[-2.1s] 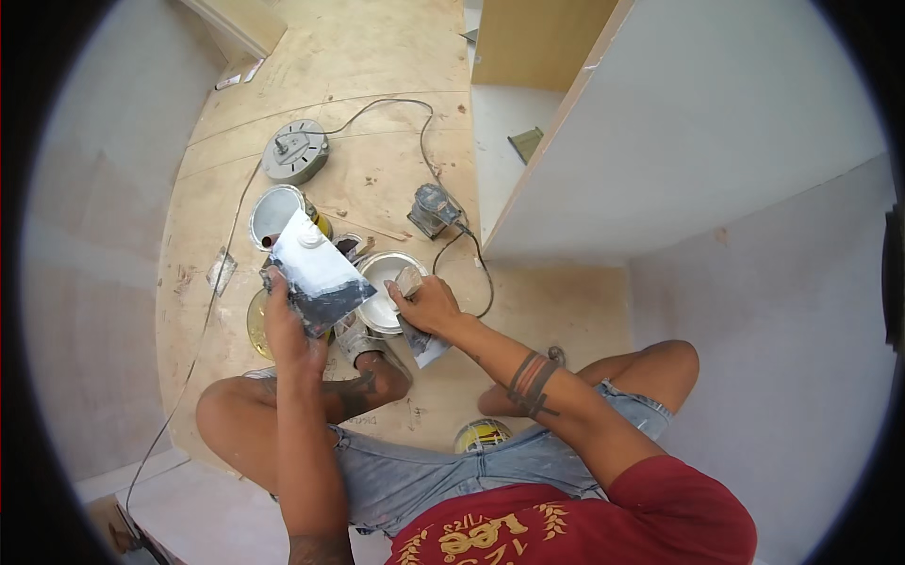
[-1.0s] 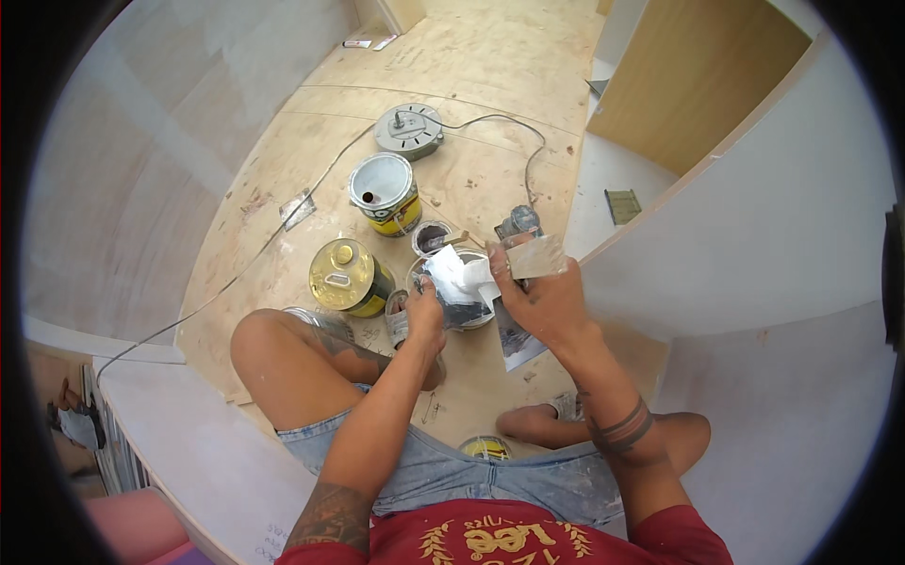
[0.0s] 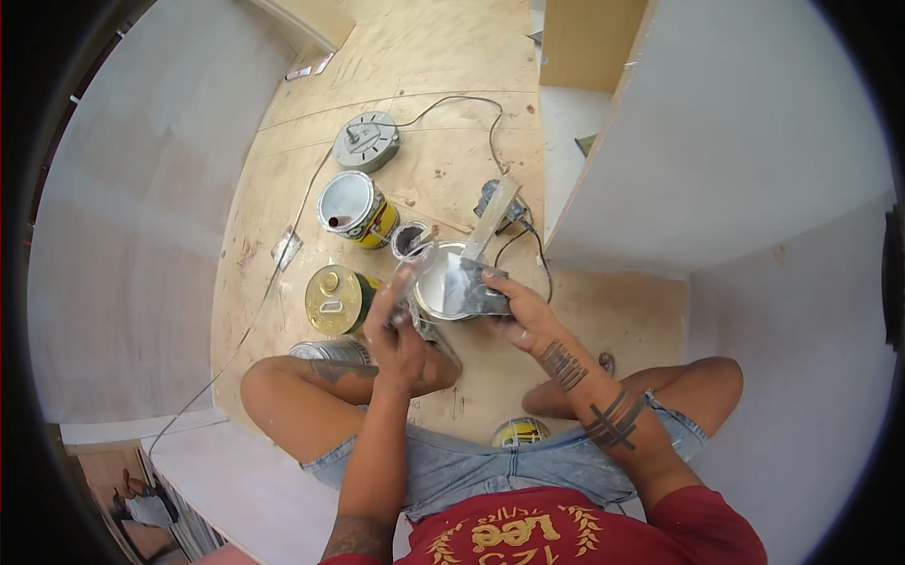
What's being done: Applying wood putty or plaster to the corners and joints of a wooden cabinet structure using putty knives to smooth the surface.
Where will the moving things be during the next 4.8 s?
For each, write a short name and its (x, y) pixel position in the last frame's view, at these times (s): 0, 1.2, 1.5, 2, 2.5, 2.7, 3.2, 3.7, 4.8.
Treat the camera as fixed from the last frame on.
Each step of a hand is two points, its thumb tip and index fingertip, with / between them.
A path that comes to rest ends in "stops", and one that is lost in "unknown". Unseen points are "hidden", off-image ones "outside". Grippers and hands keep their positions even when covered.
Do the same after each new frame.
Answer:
wide metal putty scraper: (414, 274) (428, 295) (345, 279) (372, 291) (379, 291) (383, 288) (419, 281) (491, 281) (545, 287)
smaller metal putty scraper: (475, 287) (459, 272) (456, 345) (441, 329) (436, 327) (432, 343) (554, 302) (610, 291) (672, 298)
left hand: (395, 293)/(395, 271) (395, 277)/(419, 263) (315, 269)/(333, 250) (341, 277)/(361, 258) (348, 276)/(367, 259) (352, 274)/(373, 256) (388, 262)/(415, 244) (454, 271)/(465, 253) (512, 268)/(524, 265)
right hand: (488, 271)/(479, 272) (491, 297)/(448, 290) (481, 353)/(464, 341) (437, 339)/(433, 330) (434, 341)/(432, 336) (446, 344)/(441, 337) (567, 290)/(563, 299) (622, 290)/(615, 286) (677, 297)/(672, 292)

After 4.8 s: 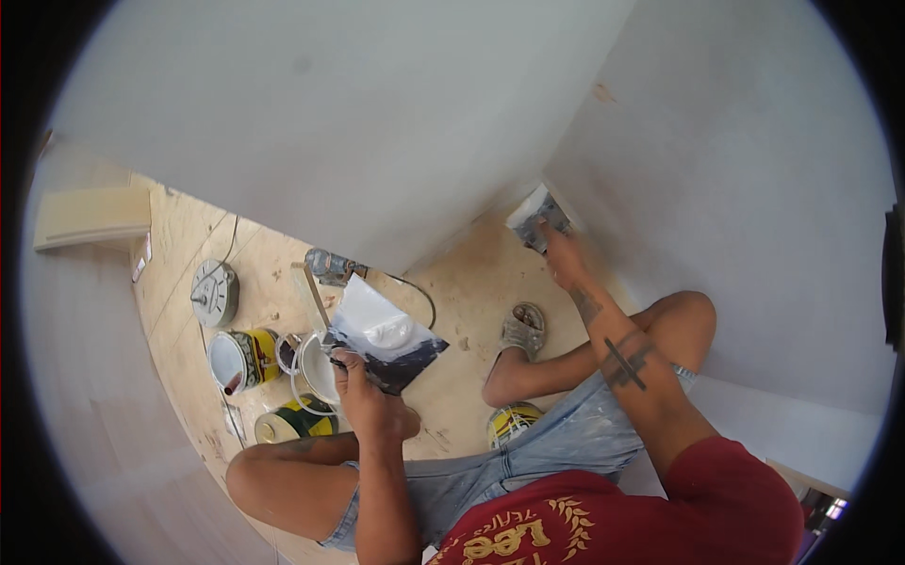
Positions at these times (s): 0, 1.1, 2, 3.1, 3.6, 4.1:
wide metal putty scraper: (385, 335) (394, 344) (399, 348) (396, 349) (398, 346) (384, 351)
smaller metal putty scraper: (539, 218) (539, 186) (551, 175) (554, 178) (540, 187) (496, 215)
left hand: (340, 348)/(354, 331) (358, 342)/(379, 326) (366, 342)/(385, 329) (361, 345)/(379, 332) (361, 343)/(382, 328) (347, 352)/(364, 331)
right hand: (541, 214)/(535, 211) (539, 186)/(544, 179) (553, 179)/(558, 171) (552, 182)/(558, 173) (537, 188)/(544, 177) (491, 217)/(500, 208)

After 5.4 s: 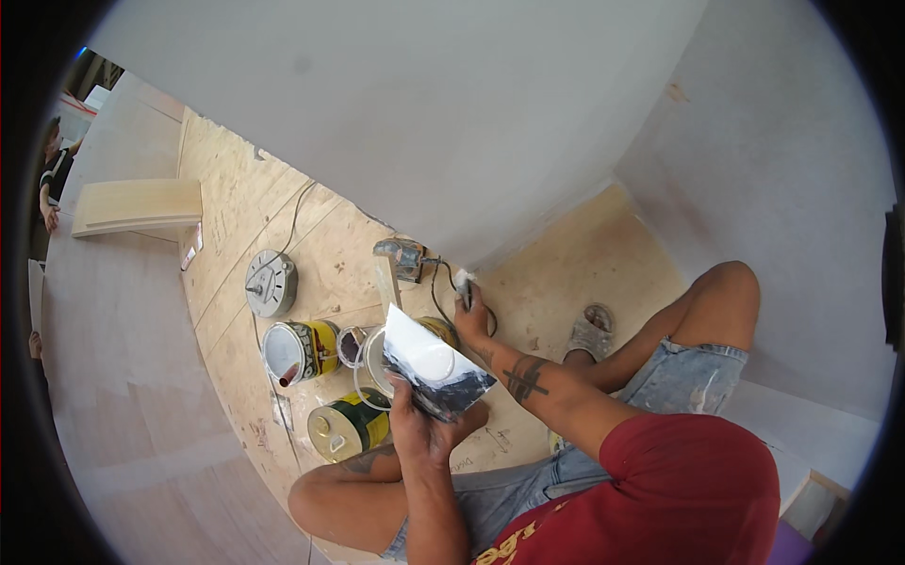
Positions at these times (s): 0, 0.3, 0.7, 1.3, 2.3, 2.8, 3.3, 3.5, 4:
wide metal putty scraper: (434, 364) (431, 355) (490, 361) (380, 382) (370, 395) (365, 397) (397, 389) (425, 386) (478, 383)
smaller metal putty scraper: (464, 288) (505, 285) (531, 397) (612, 274) (684, 307) (694, 316) (745, 347) (718, 368) (578, 407)
left hand: (395, 372)/(413, 349) (394, 360)/(410, 340) (468, 360)/(487, 346) (341, 390)/(350, 361) (330, 404)/(339, 376) (328, 406)/(337, 377) (350, 400)/(364, 371) (368, 396)/(386, 367) (437, 405)/(445, 376)
right hand: (461, 291)/(472, 277) (504, 291)/(506, 277) (554, 400)/(532, 403) (617, 299)/(612, 259) (694, 326)/(688, 275) (697, 342)/(702, 290) (742, 375)/(754, 325) (725, 403)/(726, 355) (589, 413)/(587, 404)

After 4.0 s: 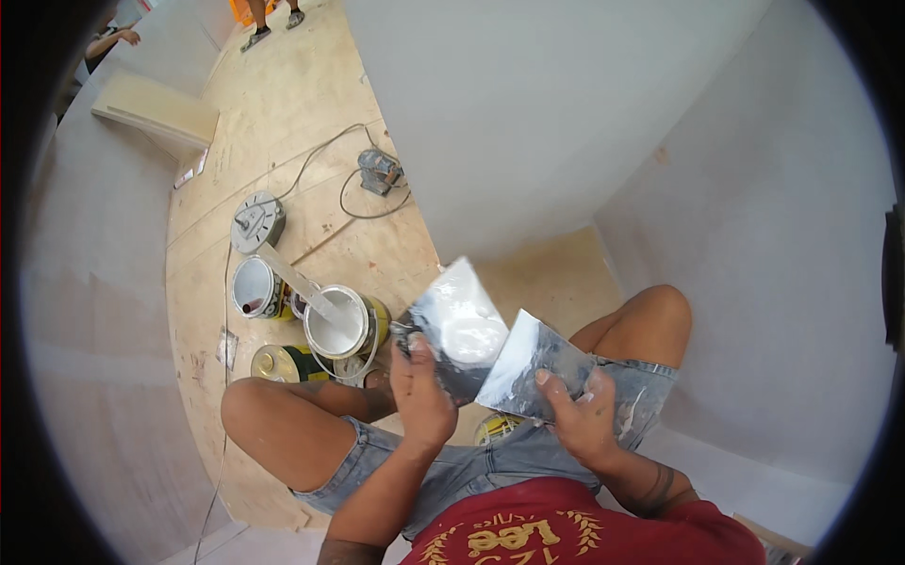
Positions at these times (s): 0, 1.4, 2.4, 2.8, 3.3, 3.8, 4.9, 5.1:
wide metal putty scraper: (455, 329) (526, 312) (450, 312) (453, 314) (456, 310) (446, 308) (467, 318) (449, 310)
smaller metal putty scraper: (534, 370) (581, 313) (607, 218) (613, 206) (584, 221) (513, 254) (504, 305) (537, 269)
left hand: (416, 337)/(427, 318) (492, 339)/(538, 310) (415, 302)/(423, 291) (417, 303)/(428, 292) (418, 301)/(429, 291) (410, 306)/(422, 290) (448, 309)/(459, 298) (429, 300)/(440, 287)
right hand: (544, 375)/(542, 371) (596, 310)/(580, 304) (603, 215)/(607, 211) (612, 208)/(618, 202) (580, 219)/(588, 215) (506, 251)/(516, 246) (515, 330)/(498, 308) (548, 285)/(538, 264)

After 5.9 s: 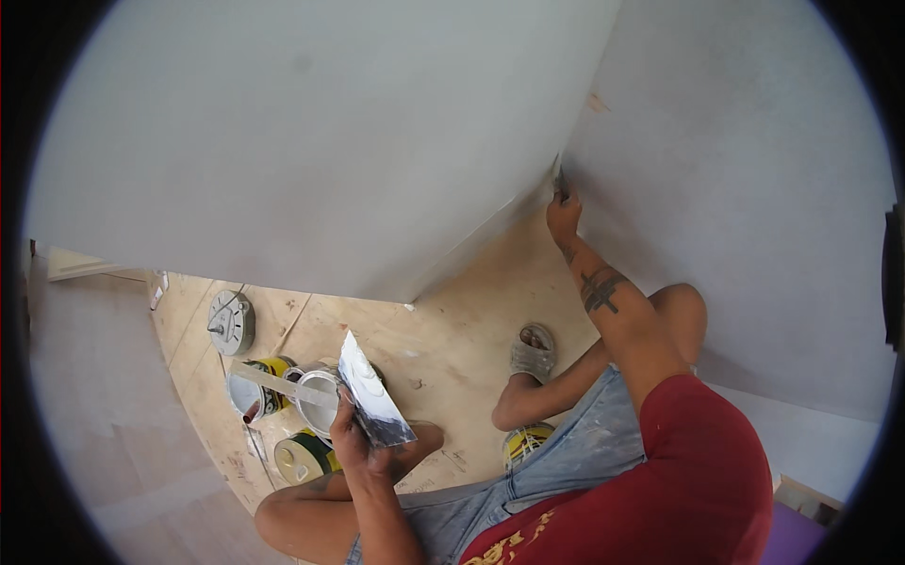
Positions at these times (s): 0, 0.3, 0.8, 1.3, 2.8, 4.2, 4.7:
wide metal putty scraper: (372, 394) (376, 392) (356, 404) (342, 400) (356, 397) (360, 398) (384, 376)
smaller metal putty scraper: (559, 177) (516, 213) (445, 277) (389, 330) (529, 211) (414, 349) (424, 357)
left hand: (343, 388)/(353, 369) (345, 386)/(357, 369) (327, 399)/(336, 379) (318, 401)/(325, 383) (322, 394)/(333, 375) (331, 394)/(341, 371) (378, 413)/(380, 383)
right hand: (558, 185)/(562, 173) (514, 219)/(520, 206) (444, 280)/(449, 265) (392, 333)/(384, 317) (522, 214)/(529, 204) (449, 355)/(418, 346) (434, 352)/(417, 342)

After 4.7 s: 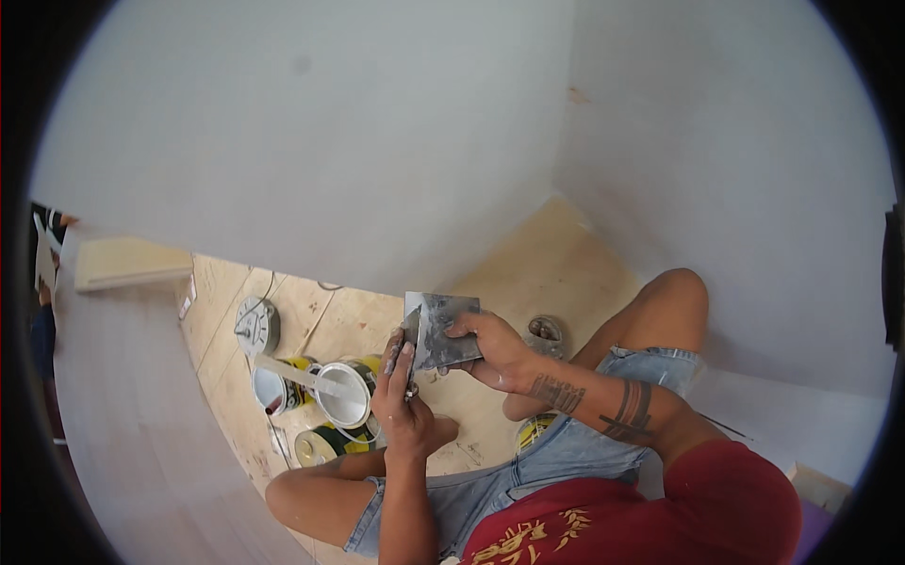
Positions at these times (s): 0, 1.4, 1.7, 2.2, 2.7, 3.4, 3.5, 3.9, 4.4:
wide metal putty scraper: (409, 343) (411, 355) (407, 360) (383, 362) (356, 374) (372, 366) (369, 365) (368, 365) (346, 376)
smaller metal putty scraper: (444, 329) (569, 136) (558, 163) (489, 238) (402, 327) (577, 126) (574, 127) (516, 199) (405, 307)
left hand: (401, 380)/(405, 346) (397, 365)/(401, 355) (392, 371)/(395, 361) (365, 378)/(374, 366) (330, 391)/(338, 374) (338, 380)/(347, 365) (338, 379)/(347, 365) (334, 380)/(346, 364) (316, 387)/(326, 369)
right hand: (452, 324)/(437, 317) (574, 146)/(579, 133) (559, 170)/(563, 157) (480, 239)/(490, 228) (406, 321)/(407, 304) (579, 134)/(586, 123) (575, 138)/(581, 125) (514, 200)/(521, 187) (397, 306)/(402, 289)

